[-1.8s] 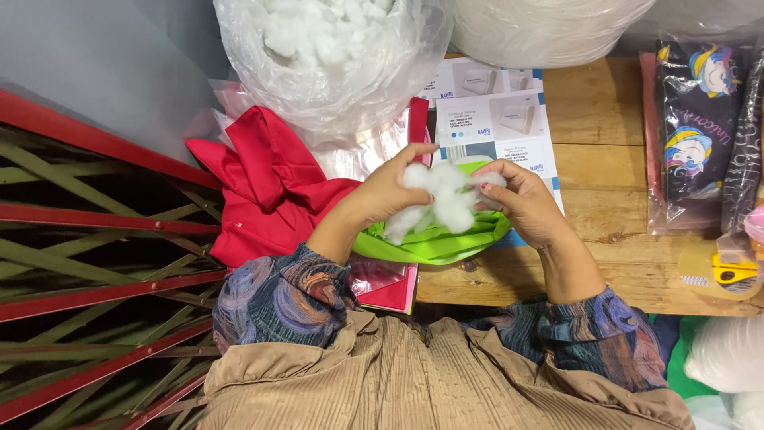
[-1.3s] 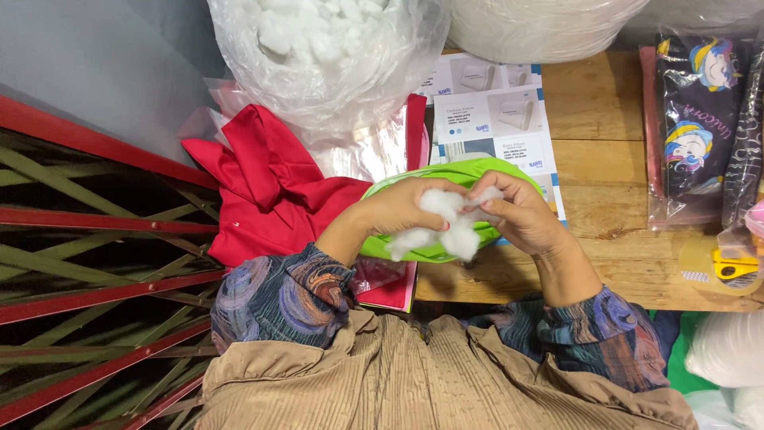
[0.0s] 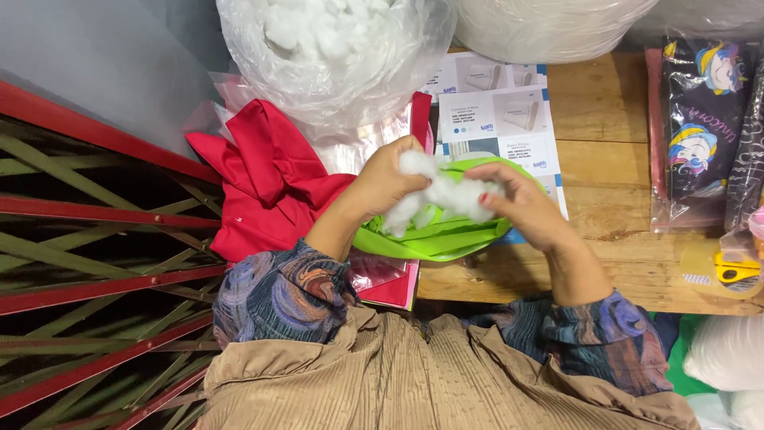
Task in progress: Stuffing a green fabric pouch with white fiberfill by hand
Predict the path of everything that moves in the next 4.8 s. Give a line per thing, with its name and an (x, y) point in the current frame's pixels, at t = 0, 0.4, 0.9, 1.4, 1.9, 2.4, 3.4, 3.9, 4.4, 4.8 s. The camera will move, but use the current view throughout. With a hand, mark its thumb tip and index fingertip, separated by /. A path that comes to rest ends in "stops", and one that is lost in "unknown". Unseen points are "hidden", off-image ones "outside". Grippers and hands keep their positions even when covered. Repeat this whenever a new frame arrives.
white fiberfill clump: (439, 191) (442, 185) (428, 162) (436, 193) (441, 181) (433, 204) (395, 191) (411, 201) (402, 193) (418, 191)
left hand: (428, 183)/(425, 165) (419, 175)/(426, 152) (395, 162)/(399, 141) (437, 190)/(440, 166) (396, 184)/(396, 168) (401, 208)/(411, 186) (381, 171)/(390, 144) (398, 181)/(406, 153) (408, 174)/(413, 147) (424, 174)/(436, 137)
right hand: (478, 196)/(470, 172) (505, 176)/(505, 162) (598, 136)/(607, 128) (462, 204)/(462, 187) (517, 169)/(525, 157) (476, 191)/(474, 172) (403, 234)/(391, 201) (468, 202)/(468, 178) (407, 239)/(401, 223) (462, 188)/(458, 166)

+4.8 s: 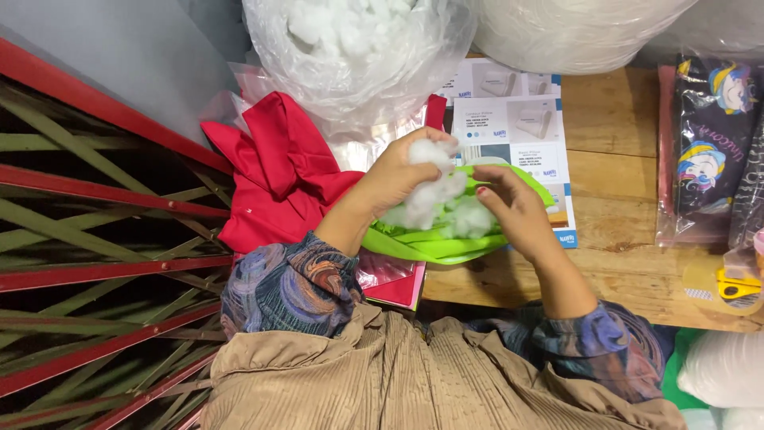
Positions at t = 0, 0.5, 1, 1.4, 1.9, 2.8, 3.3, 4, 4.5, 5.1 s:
white fiberfill clump: (434, 191) (448, 194) (460, 186) (464, 186) (453, 207) (441, 222) (438, 218) (440, 209) (441, 216) (438, 208)
left hand: (442, 174)/(456, 139) (440, 166)/(446, 142) (457, 152)/(450, 144) (443, 172)/(443, 151) (458, 197)/(460, 176) (412, 217)/(413, 186) (417, 249)/(418, 215) (392, 211)/(391, 188) (405, 218)/(399, 210) (420, 236)/(418, 212)
right hand: (478, 191)/(475, 169) (509, 178)/(512, 160) (476, 208)/(480, 170) (540, 178)/(541, 167) (473, 220)/(472, 182) (472, 209)/(468, 189) (451, 227)/(449, 216) (420, 247)/(412, 228) (466, 220)/(460, 193) (461, 236)/(440, 221)

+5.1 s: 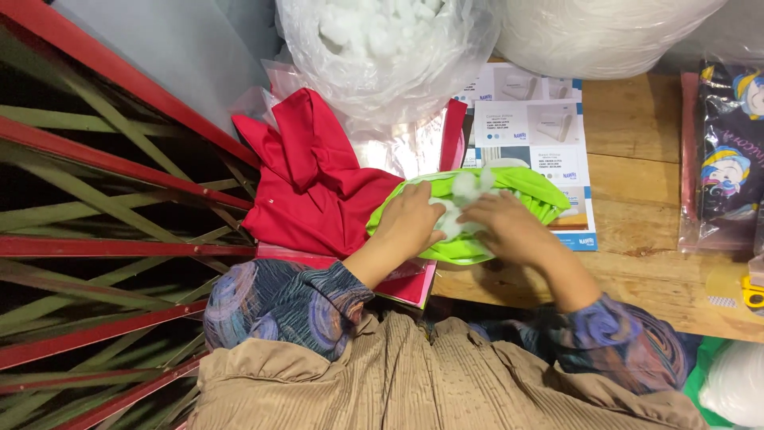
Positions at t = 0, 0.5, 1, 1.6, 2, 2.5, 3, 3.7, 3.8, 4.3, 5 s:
white fiberfill clump: (458, 209) (464, 215) (477, 209) (449, 215) (462, 205) (462, 205) (462, 205) (462, 205) (462, 205) hidden hidden
white fiberfill clump: hidden hidden hidden hidden hidden hidden outside (467, 88) (468, 136) (475, 183) (488, 202)
left hand: (440, 235)/(438, 211) (441, 243)/(460, 195) (436, 238)/(443, 203) (452, 256)/(445, 226) (430, 117)/(424, 98) (379, 48)/(372, 6) (386, 0)/outside (456, 117)/(445, 56) (470, 155)/(455, 79) (464, 196)/(467, 171) (436, 205)/(444, 196)
right hand: (481, 236)/(461, 221) (482, 232)/(468, 203) (515, 224)/(501, 177) (467, 230)/(457, 200) (456, 165)/(449, 133) (387, 47)/outside (406, 6)/outside (479, 132)/(484, 104) (478, 179)/(480, 146) (477, 223)/(475, 188) (518, 216)/(521, 186)

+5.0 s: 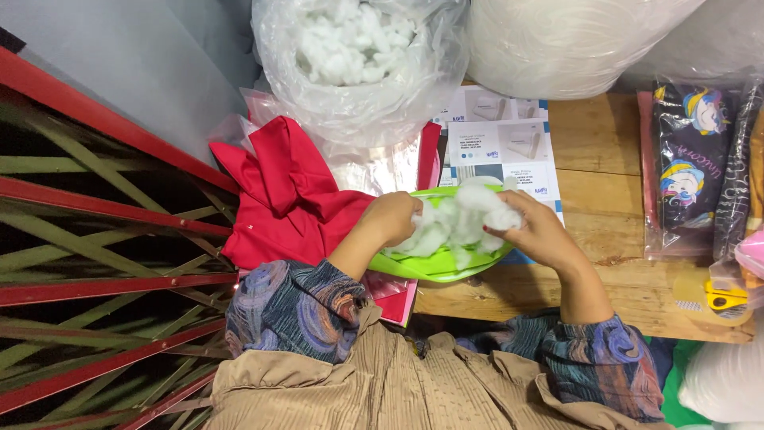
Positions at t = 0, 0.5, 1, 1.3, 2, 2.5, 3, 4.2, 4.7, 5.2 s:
white fiberfill clump: (460, 220) (450, 223) (453, 222) (453, 224) (448, 228) (438, 233) (454, 226) (446, 231) (444, 231) (426, 234)
left hand: (410, 225)/(418, 215) (427, 240)/(441, 189) (431, 217)/(440, 203) (410, 220)/(428, 211) (412, 223)/(422, 203) (421, 233)/(434, 212) (448, 231)/(450, 202) (427, 235)/(419, 191) (392, 272)/(397, 221) (397, 230)/(411, 216)
right hand: (487, 234)/(489, 204) (485, 246)/(467, 216) (475, 243)/(465, 199) (496, 214)/(496, 180) (487, 230)/(491, 218) (447, 249)/(445, 227) (449, 245)/(450, 196) (473, 233)/(473, 224) (480, 239)/(483, 226) (442, 244)/(437, 222)

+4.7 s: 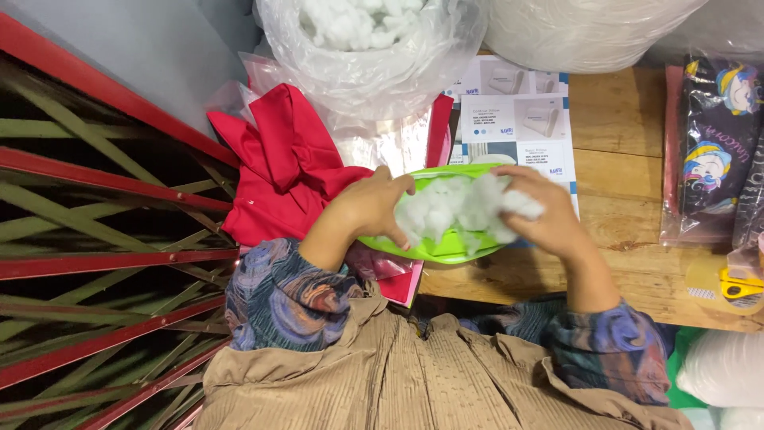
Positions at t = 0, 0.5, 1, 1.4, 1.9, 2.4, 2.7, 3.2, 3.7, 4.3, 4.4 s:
white fiberfill clump: (460, 207) (439, 209) (449, 208) (440, 210) (460, 206) (449, 203) (460, 207) (468, 206) (471, 206) (460, 209) (462, 208)
left hand: (402, 246)/(410, 194) (409, 203)/(423, 189) (412, 211)/(420, 193) (407, 215)/(412, 206) (440, 215)/(431, 190) (424, 210)/(426, 199) (428, 213)/(439, 196) (467, 247)/(477, 212) (442, 227)/(447, 207) (439, 223)/(447, 206) (436, 223)/(442, 206)
right hand: (497, 216)/(501, 203) (455, 220)/(451, 197) (478, 220)/(475, 200) (457, 229)/(449, 207) (484, 217)/(477, 179) (477, 223)/(465, 207) (492, 214)/(480, 199) (502, 226)/(498, 212) (507, 209)/(504, 190) (481, 225)/(473, 204) (489, 217)/(481, 197)

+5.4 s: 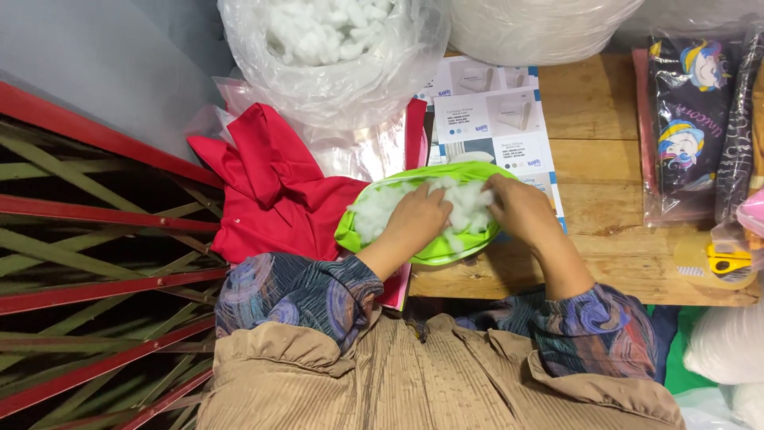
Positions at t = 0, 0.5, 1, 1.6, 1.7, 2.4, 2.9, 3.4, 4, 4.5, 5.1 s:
white fiberfill clump: (456, 207) (444, 209) (454, 210) (440, 211) (444, 209) (434, 209) (427, 203) (427, 209) (412, 214) (418, 199) (438, 204)
left hand: (447, 221)/(442, 209) (436, 226)/(435, 218) (448, 233)/(453, 199) (426, 232)/(434, 193) (430, 236)/(440, 195) (386, 223)/(385, 206) (364, 217)/(360, 200) (354, 215)/(354, 205) (383, 215)/(383, 205) (384, 206)/(386, 209) (424, 231)/(433, 200)
right hand: (494, 209)/(488, 191) (474, 225)/(455, 199) (481, 228)/(482, 177) (463, 224)/(453, 208) (470, 219)/(459, 201) (406, 243)/(386, 200) (407, 221)/(399, 199) (372, 239)/(362, 229) (438, 216)/(426, 199) (448, 208)/(445, 195) (503, 211)/(504, 181)

